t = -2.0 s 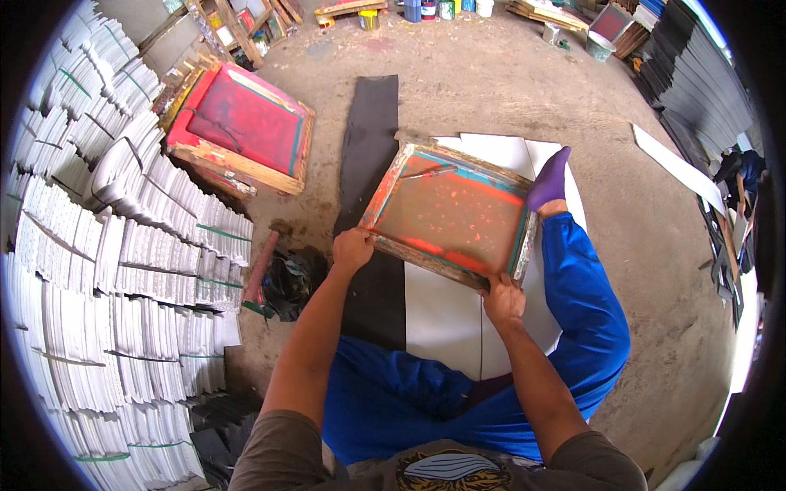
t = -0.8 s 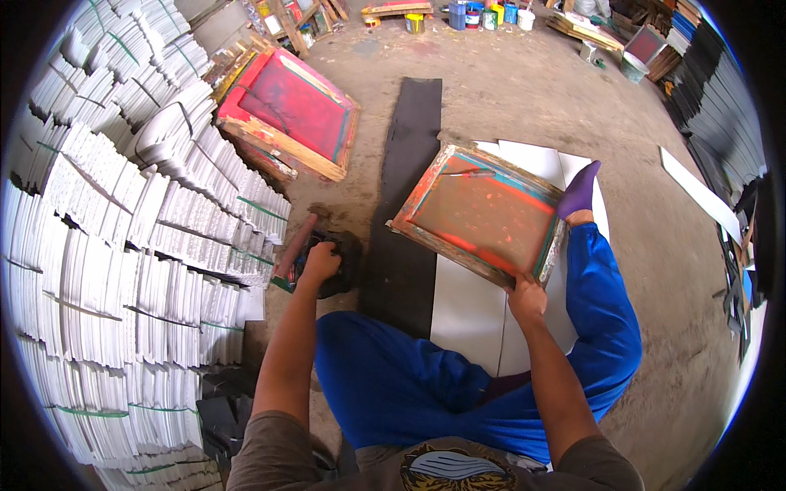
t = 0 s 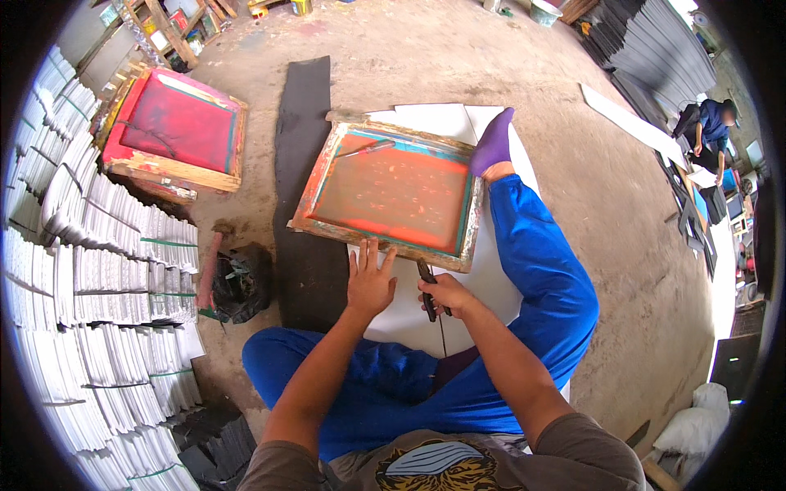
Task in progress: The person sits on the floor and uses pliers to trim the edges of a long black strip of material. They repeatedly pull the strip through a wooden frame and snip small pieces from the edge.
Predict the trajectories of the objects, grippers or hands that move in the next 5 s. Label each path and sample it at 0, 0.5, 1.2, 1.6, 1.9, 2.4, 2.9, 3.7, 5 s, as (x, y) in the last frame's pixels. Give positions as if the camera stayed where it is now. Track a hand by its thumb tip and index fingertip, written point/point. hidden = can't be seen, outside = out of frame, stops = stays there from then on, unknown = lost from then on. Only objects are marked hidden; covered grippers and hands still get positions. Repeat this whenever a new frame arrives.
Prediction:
black-handled pliers: (427, 286) (423, 280) (418, 279) (419, 271) (418, 265) (418, 266) (416, 268) (423, 266) (421, 258)
left hand: (393, 279)/(391, 247) (404, 283)/(408, 249) (396, 283)/(394, 254) (397, 278)/(390, 254) (392, 277)/(387, 255) (386, 276)/(382, 257) (384, 277)/(379, 258) (385, 273)/(380, 257) (393, 275)/(389, 259)
right hand: (418, 281)/(423, 292) (414, 273)/(419, 282) (406, 268)/(414, 278) (407, 264)/(414, 275) (414, 274)/(416, 280) (415, 278)/(415, 282) (414, 276)/(414, 280) (418, 266)/(425, 269) (419, 272)/(422, 279)

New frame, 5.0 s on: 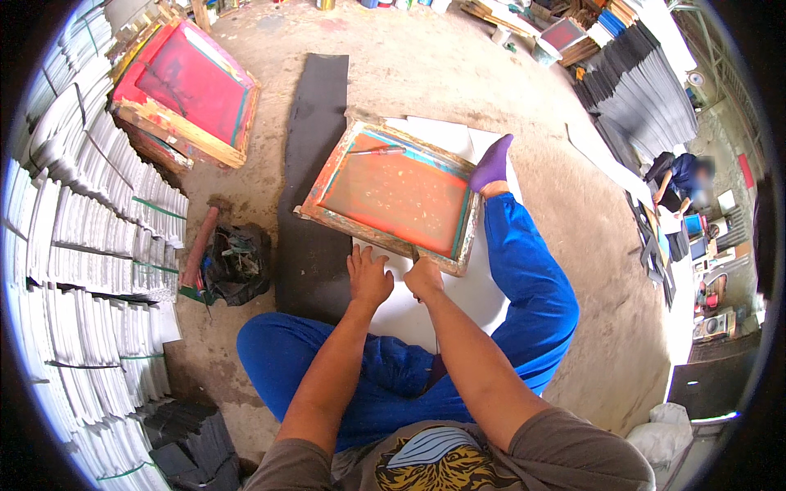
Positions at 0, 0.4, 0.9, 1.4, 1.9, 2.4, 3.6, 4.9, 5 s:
black-handled pliers: (416, 260) (412, 272) (426, 268) (419, 263) (416, 262) (413, 262) (369, 300) (406, 289) (402, 286)
left hand: (387, 274)/(385, 259) (383, 268)/(379, 256) (383, 268)/(379, 262) (387, 265)/(383, 260) (386, 264)/(383, 259) (381, 263)/(377, 258) (329, 265)/(321, 263) (362, 269)/(357, 266) (342, 271)/(333, 268)
right hand: (413, 274)/(415, 280) (407, 279)/(408, 281) (420, 268)/(428, 270) (421, 274)/(422, 277) (418, 274)/(419, 272) (411, 277)/(414, 271) (362, 301)/(360, 302) (398, 286)/(397, 289) (395, 283)/(395, 288)

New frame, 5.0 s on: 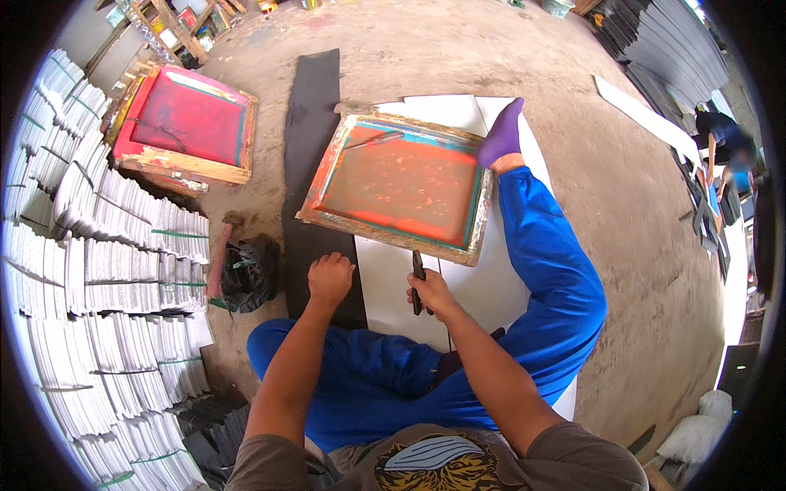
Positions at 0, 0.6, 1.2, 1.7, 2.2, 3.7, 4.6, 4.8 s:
black-handled pliers: (418, 279) (427, 267) (421, 255) (422, 250) (411, 264) (432, 258) (417, 249) (416, 258)
left hand: (354, 269)/(345, 267) (367, 264)/(357, 266) (377, 256)/(367, 257) (379, 257)/(371, 259) (377, 252)/(373, 258) (339, 272)/(328, 270) (343, 266)/(336, 267) (343, 265)/(335, 267)
right hand: (409, 277)/(412, 281) (416, 264)/(427, 270) (423, 267)/(423, 273) (422, 264)/(425, 266) (408, 277)/(411, 276) (425, 254)/(431, 261) (418, 268)/(424, 265) (411, 274)/(418, 270)

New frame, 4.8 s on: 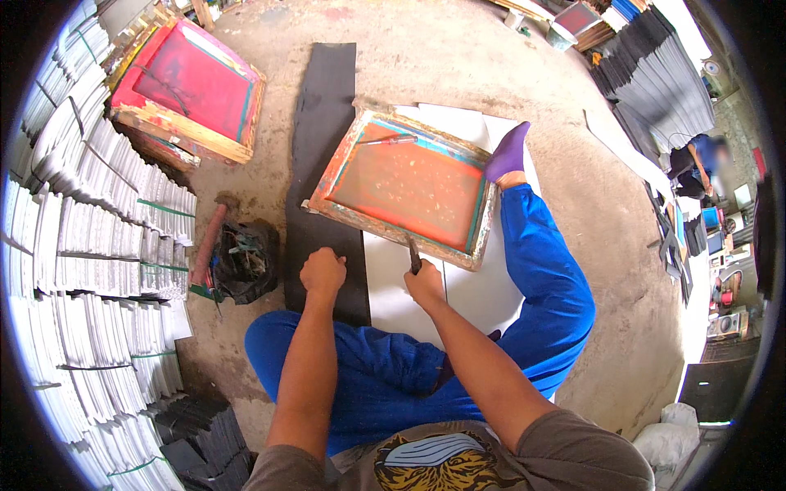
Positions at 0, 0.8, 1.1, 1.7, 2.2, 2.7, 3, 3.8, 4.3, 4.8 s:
black-handled pliers: (415, 259) (355, 292) (380, 278) (404, 256) (403, 251) (344, 290) (367, 272) (395, 255) (388, 254) (344, 284)
left hand: (343, 260)/(333, 262) (345, 261)/(341, 269) (337, 262)/(326, 265) (344, 259)/(330, 264) (346, 255)/(334, 259) (333, 257)/(332, 267) (326, 255)/(318, 262) (339, 256)/(327, 261) (345, 251)/(340, 258) (328, 250)/(332, 260)
right hand: (410, 274)/(415, 272) (350, 295)/(355, 303) (375, 272)/(371, 282) (405, 250)/(393, 259) (395, 266)/(400, 267) (339, 294)/(342, 300) (367, 266)/(358, 274) (391, 253)/(385, 259) (386, 269)/(390, 265) (338, 284)/(342, 295)

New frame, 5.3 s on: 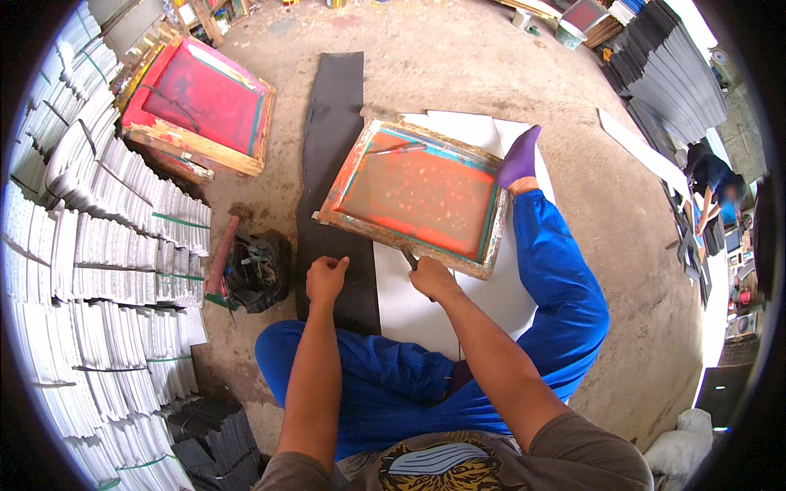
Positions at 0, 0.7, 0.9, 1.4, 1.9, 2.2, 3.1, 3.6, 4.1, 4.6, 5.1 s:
black-handled pliers: (411, 260) (408, 247) (408, 249) (407, 255) (378, 285) (405, 269) (411, 253) (408, 251) (409, 253) (387, 280) (422, 261)
left hand: (346, 260)/(336, 264) (362, 258)/(353, 263) (366, 257)/(357, 263) (372, 257)/(364, 263) (366, 256)/(366, 266) (353, 260)/(345, 265) (366, 259)/(355, 266) (365, 254)/(355, 262) (366, 254)/(357, 263) (374, 255)/(374, 264) (350, 269)/(338, 272)
right hand: (411, 272)/(422, 274) (417, 265)/(416, 264) (416, 266)/(417, 265) (404, 272)/(410, 267) (373, 288)/(381, 295) (398, 275)/(409, 282) (418, 268)/(419, 266) (416, 269)/(416, 268) (415, 269)/(416, 262) (387, 294)/(393, 287) (417, 269)/(427, 272)

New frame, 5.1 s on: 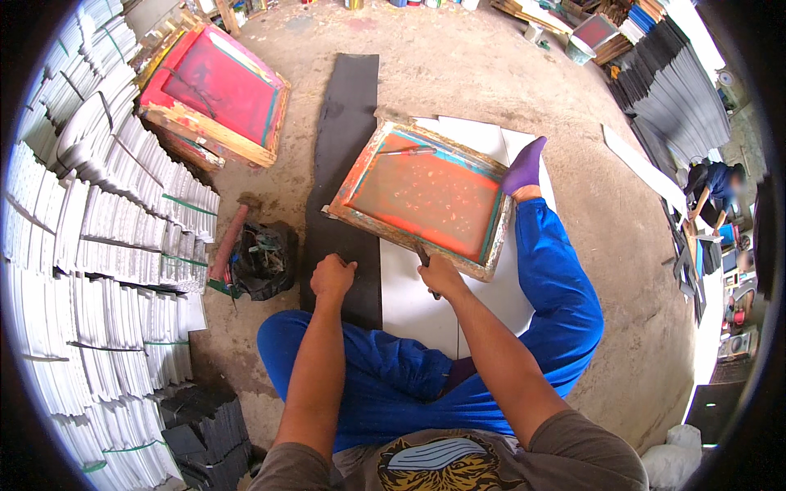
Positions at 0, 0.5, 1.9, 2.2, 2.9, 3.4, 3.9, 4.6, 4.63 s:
black-handled pliers: (425, 261) (421, 257) (388, 291) (408, 290) (414, 293) (414, 284) (410, 248) (412, 241) (411, 241)
left hand: (354, 265)/(342, 267) (365, 260)/(353, 266) (355, 264)/(347, 264) (391, 267)/(385, 247) (386, 260)/(383, 254) (383, 260)/(381, 256) (369, 264)/(357, 261) (382, 256)/(370, 255) (383, 256)/(370, 255)
right hand: (420, 269)/(429, 273) (424, 267)/(423, 274) (380, 290)/(379, 291) (401, 289)/(400, 292) (407, 291)/(405, 293) (406, 282)/(407, 285) (402, 255)/(410, 263) stops

